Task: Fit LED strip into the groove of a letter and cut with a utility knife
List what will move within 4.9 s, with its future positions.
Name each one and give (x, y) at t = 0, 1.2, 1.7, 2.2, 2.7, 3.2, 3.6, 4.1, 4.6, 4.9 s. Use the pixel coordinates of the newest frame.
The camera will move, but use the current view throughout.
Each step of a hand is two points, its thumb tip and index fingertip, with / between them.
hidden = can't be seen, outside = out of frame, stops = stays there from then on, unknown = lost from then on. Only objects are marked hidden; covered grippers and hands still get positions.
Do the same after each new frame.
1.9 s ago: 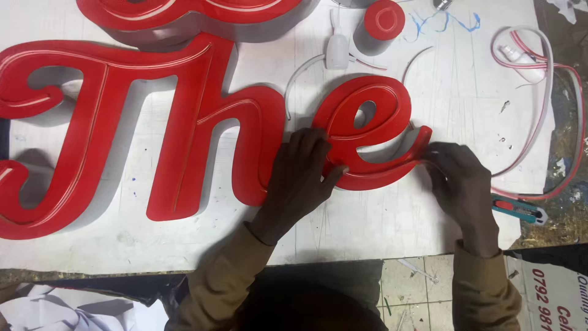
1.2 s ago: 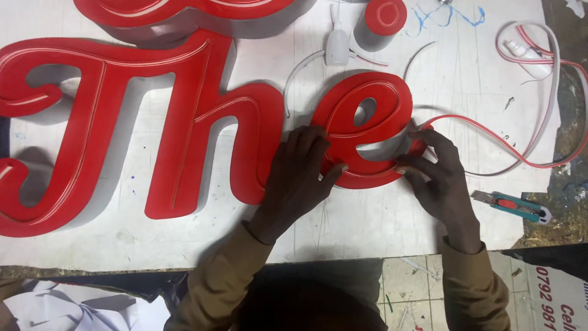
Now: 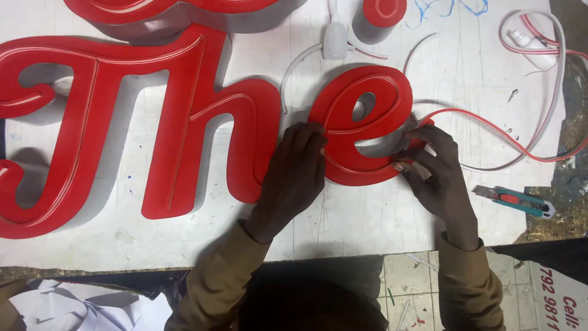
red and white flexible LED strip: (480, 118) (477, 126) (476, 126) (476, 119) (483, 116) (499, 129) (501, 97) (501, 94) (505, 90) (510, 88)
left hand: (322, 152)/(327, 146) (331, 155)/(329, 142) (331, 158)/(329, 144) (328, 152)/(324, 144) (340, 158)/(351, 153) (384, 164)/(387, 174) (387, 164)/(389, 171) (395, 158)/(384, 163) (400, 156)/(402, 163) (399, 157)/(402, 161)
right hand: (394, 164)/(399, 158) (395, 163)/(395, 143) (395, 163)/(402, 138) (403, 159)/(399, 154) (404, 155)/(403, 155) (434, 140)/(425, 125) (432, 135)/(429, 128) (425, 134)/(421, 124) (427, 114)/(443, 104) (427, 117)/(443, 107)

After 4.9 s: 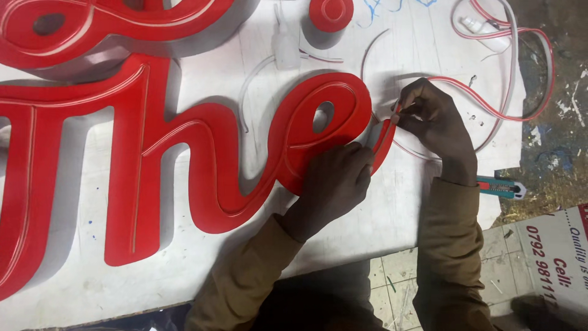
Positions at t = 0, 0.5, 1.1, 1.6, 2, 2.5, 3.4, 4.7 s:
red and white flexible LED strip: (461, 85) (460, 85) (471, 110) (457, 100) (456, 97) (456, 91) stops
right hand: (389, 119)/(404, 108) (390, 120)/(399, 111) (399, 114)/(407, 98) (398, 117)/(396, 126) (392, 118)/(387, 123) (390, 121)/(393, 121) stops

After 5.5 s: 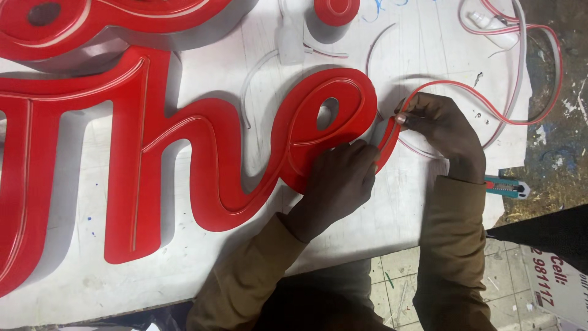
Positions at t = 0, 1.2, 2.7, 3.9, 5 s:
red and white flexible LED strip: (463, 85) (463, 86) (463, 87) (444, 94) (436, 94)
left hand: (370, 164)/(376, 159) (369, 166)/(374, 159) (279, 164)/(289, 159) (260, 175)/(256, 171) (258, 179)/(250, 165)
right hand: (395, 119)/(397, 118) (395, 118)/(398, 117) (399, 119)/(398, 119) (365, 132)/(366, 131) (367, 131)/(368, 129)

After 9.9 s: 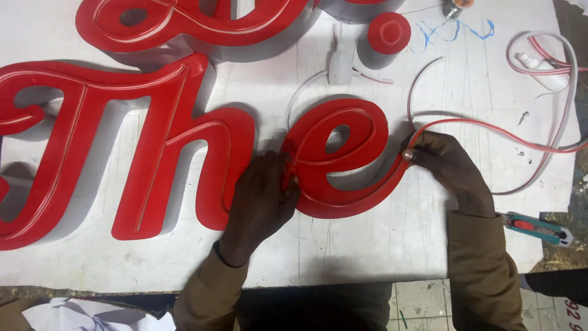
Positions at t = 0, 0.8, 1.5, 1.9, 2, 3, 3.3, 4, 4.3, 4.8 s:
red and white flexible LED strip: (476, 122) (472, 122) (469, 122) (469, 122) (469, 122) (479, 122) (478, 120) (487, 108) (483, 111) (493, 113)
left hand: (293, 176)/(290, 166) (292, 176)/(291, 169) (291, 178)/(292, 173) (290, 178)/(292, 174) (280, 173)/(285, 170) (351, 191)/(357, 187) (405, 166)/(410, 157) (402, 165)/(402, 162) (393, 172)/(394, 171) (396, 165)/(401, 160)
right hand: (406, 154)/(403, 155) (406, 154)/(404, 155) (406, 154)/(403, 155) (406, 154)/(404, 155) (406, 154)/(405, 155) (403, 156)/(403, 153) (403, 158)/(402, 148) (408, 156)/(413, 150) stops

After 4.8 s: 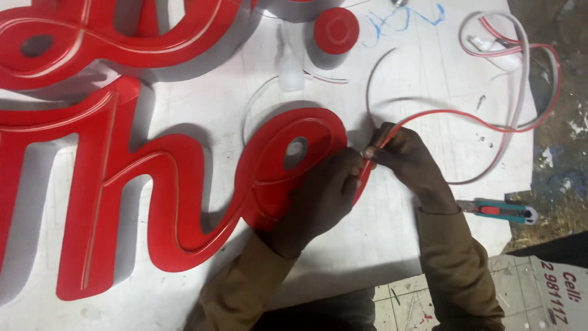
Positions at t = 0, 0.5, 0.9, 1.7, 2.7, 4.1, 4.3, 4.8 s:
red and white flexible LED strip: (446, 111) (454, 115) (452, 114) (424, 120) (427, 120) (424, 115) (425, 115) (434, 116)
left hand: (356, 175)/(360, 170) (357, 182)/(364, 171) (358, 183)/(366, 169) (259, 205)/(247, 214) (248, 203)/(249, 209) (274, 218)/(259, 211) (268, 220)/(274, 221) (296, 234)/(293, 235)

